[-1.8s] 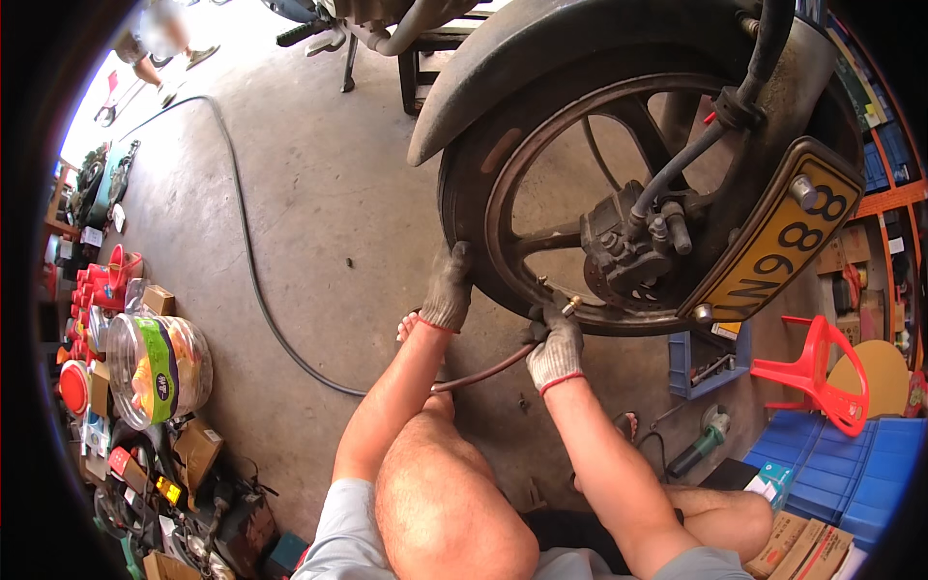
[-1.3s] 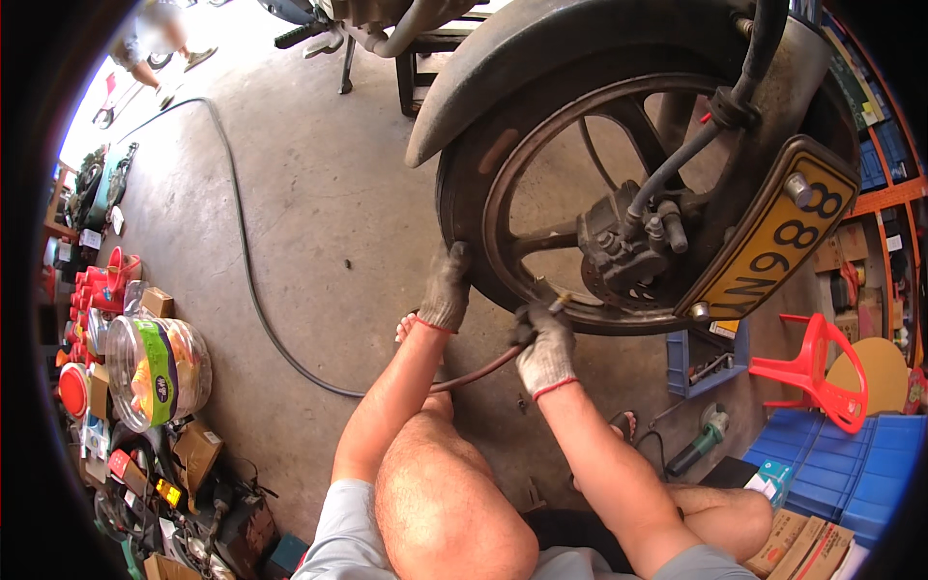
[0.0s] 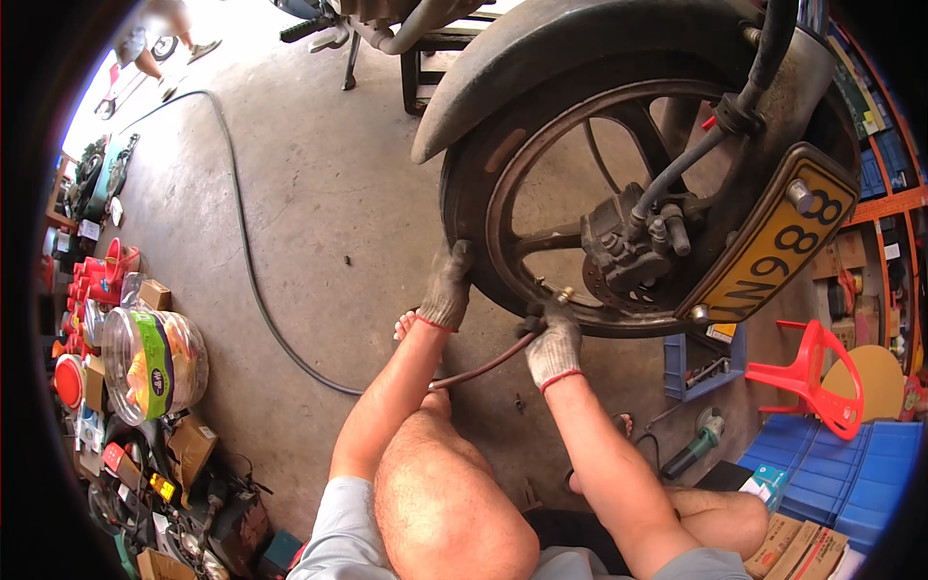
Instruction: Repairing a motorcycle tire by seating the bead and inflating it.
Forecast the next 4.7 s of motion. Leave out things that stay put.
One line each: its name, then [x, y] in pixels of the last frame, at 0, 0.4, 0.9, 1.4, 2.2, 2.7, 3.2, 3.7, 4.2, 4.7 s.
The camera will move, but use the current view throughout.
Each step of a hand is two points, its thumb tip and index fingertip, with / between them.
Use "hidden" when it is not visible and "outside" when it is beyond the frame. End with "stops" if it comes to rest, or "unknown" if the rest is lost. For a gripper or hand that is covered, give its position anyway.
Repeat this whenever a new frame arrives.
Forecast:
air hose with brass inflator chuck: [487, 367] [482, 369] [510, 379] [517, 382] [523, 386] stops
left hand: [463, 242]/[472, 226] [462, 241]/[471, 226] [459, 231]/[465, 217] [459, 222]/[461, 208] [449, 225]/[458, 207] [446, 229]/[459, 211] [446, 228]/[456, 210] [443, 230]/[457, 213] [441, 227]/[460, 214] [455, 227]/[459, 209]
right hand: [541, 297]/[541, 300] [536, 295]/[533, 293] [564, 278]/[565, 269] [548, 273]/[540, 262] [543, 270]/[532, 272] stops

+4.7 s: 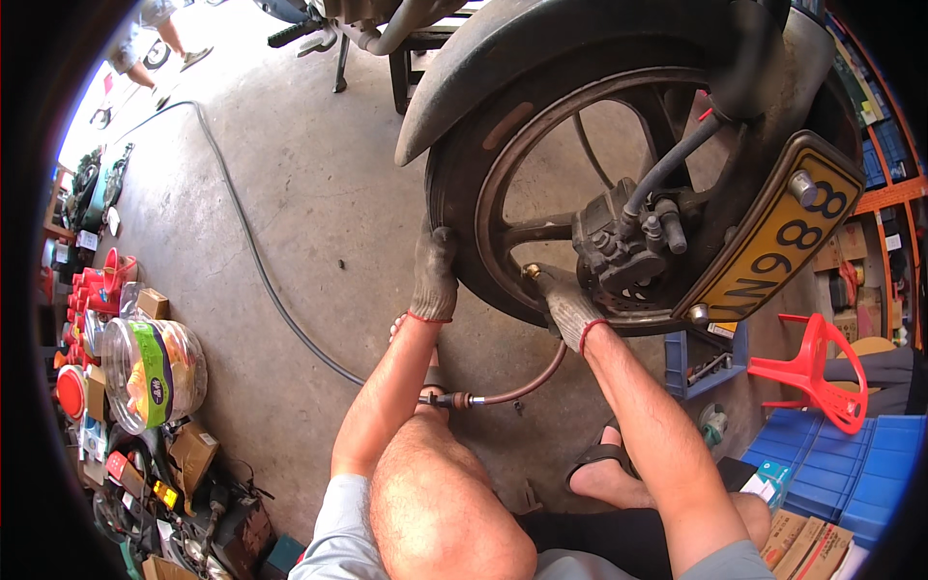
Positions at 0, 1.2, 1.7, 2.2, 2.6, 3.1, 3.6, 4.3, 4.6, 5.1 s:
air hose with brass inflator chuck: [526, 389] [528, 389] [526, 388] [516, 386] [510, 382] [508, 380] [506, 386] [511, 388] stops
right hand: [540, 274]/[529, 275] [537, 270]/[529, 272] [538, 273]/[529, 273] [569, 286]/[560, 289] [574, 291]/[566, 289] [558, 278]/[565, 264] [546, 270]/[539, 259] [543, 272]/[530, 262] stops

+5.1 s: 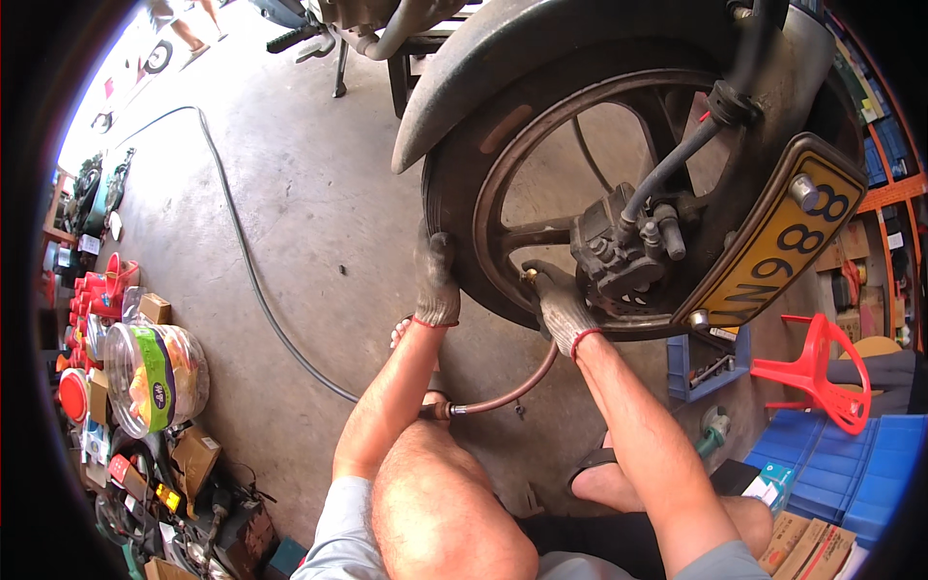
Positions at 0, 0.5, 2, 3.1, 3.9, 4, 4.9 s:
air hose with brass inflator chuck: [515, 394] [504, 392] [504, 341] [360, 391] stops
metal wrench: [670, 414] [670, 414] [670, 414] [670, 414] [670, 414] [670, 414] [643, 416]
motorcycle front wheel: [612, 191] [616, 191] [623, 189] [622, 211] [620, 193] stops
left hand: [435, 237]/[443, 212] [443, 232]/[447, 212] [483, 367]/[487, 370] [344, 271]/[344, 262] [428, 316]/[434, 312] [421, 316]/[426, 316] [403, 301]/[415, 282]
right hand: [539, 276]/[527, 273] [550, 290]/[552, 281] [539, 297]/[537, 295] [567, 298]/[569, 293] [559, 328]/[566, 308] [545, 378]/[546, 360] [663, 409]/[664, 406]

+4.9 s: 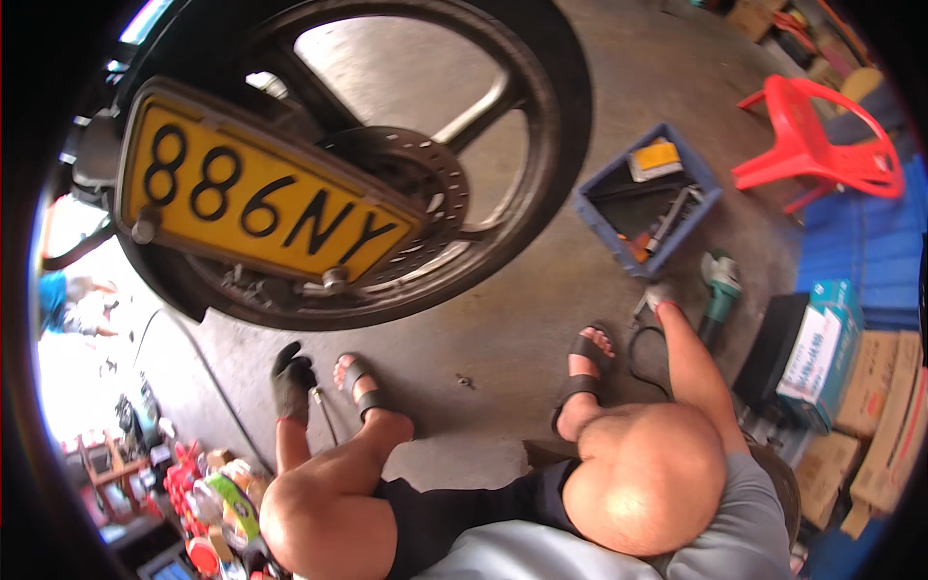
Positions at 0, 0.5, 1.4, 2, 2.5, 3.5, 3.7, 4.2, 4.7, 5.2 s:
air hose with brass inflator chuck: [328, 423] [328, 423] [328, 423] [328, 423] [328, 423] [328, 423] [328, 423] [328, 423] [343, 437] [341, 434]
metal wrench: [642, 304] [617, 301] [447, 292] [442, 294] [406, 323] [430, 318] [427, 321] hidden hidden hidden
left hand: [298, 363]/[300, 345] [308, 327]/[304, 317] [309, 318]/[304, 311] [308, 318]/[302, 310] [306, 317]/[299, 309] [305, 316]/[299, 307] [304, 315]/[296, 308] [304, 336]/[301, 331] [350, 452]/[346, 444] [342, 452]/[339, 443]
right hand: [653, 287]/[658, 282] [619, 307]/[621, 311] [429, 286]/[433, 294] [428, 286]/[434, 296] [400, 299]/[396, 306] [413, 299]/[412, 310] [410, 298]/[409, 308] [460, 375]/[465, 358] [523, 331]/[522, 313] [503, 308]/[493, 297]

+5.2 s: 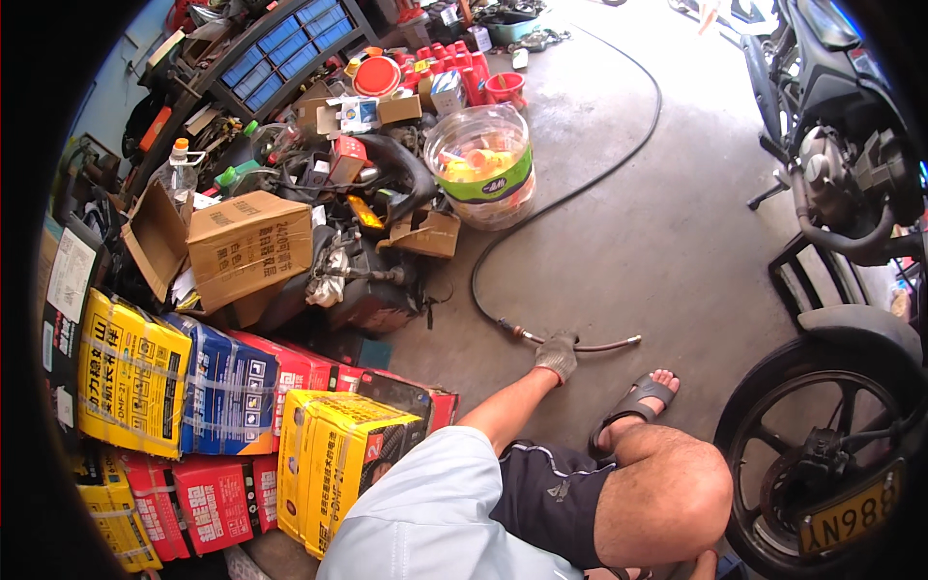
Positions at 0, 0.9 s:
air hose with brass inflator chuck: [587, 348] [538, 388]
left hand: [568, 347]/[574, 341] [633, 269]/[642, 271]
right hand: [693, 526]/[699, 514] [710, 516]/[718, 499]

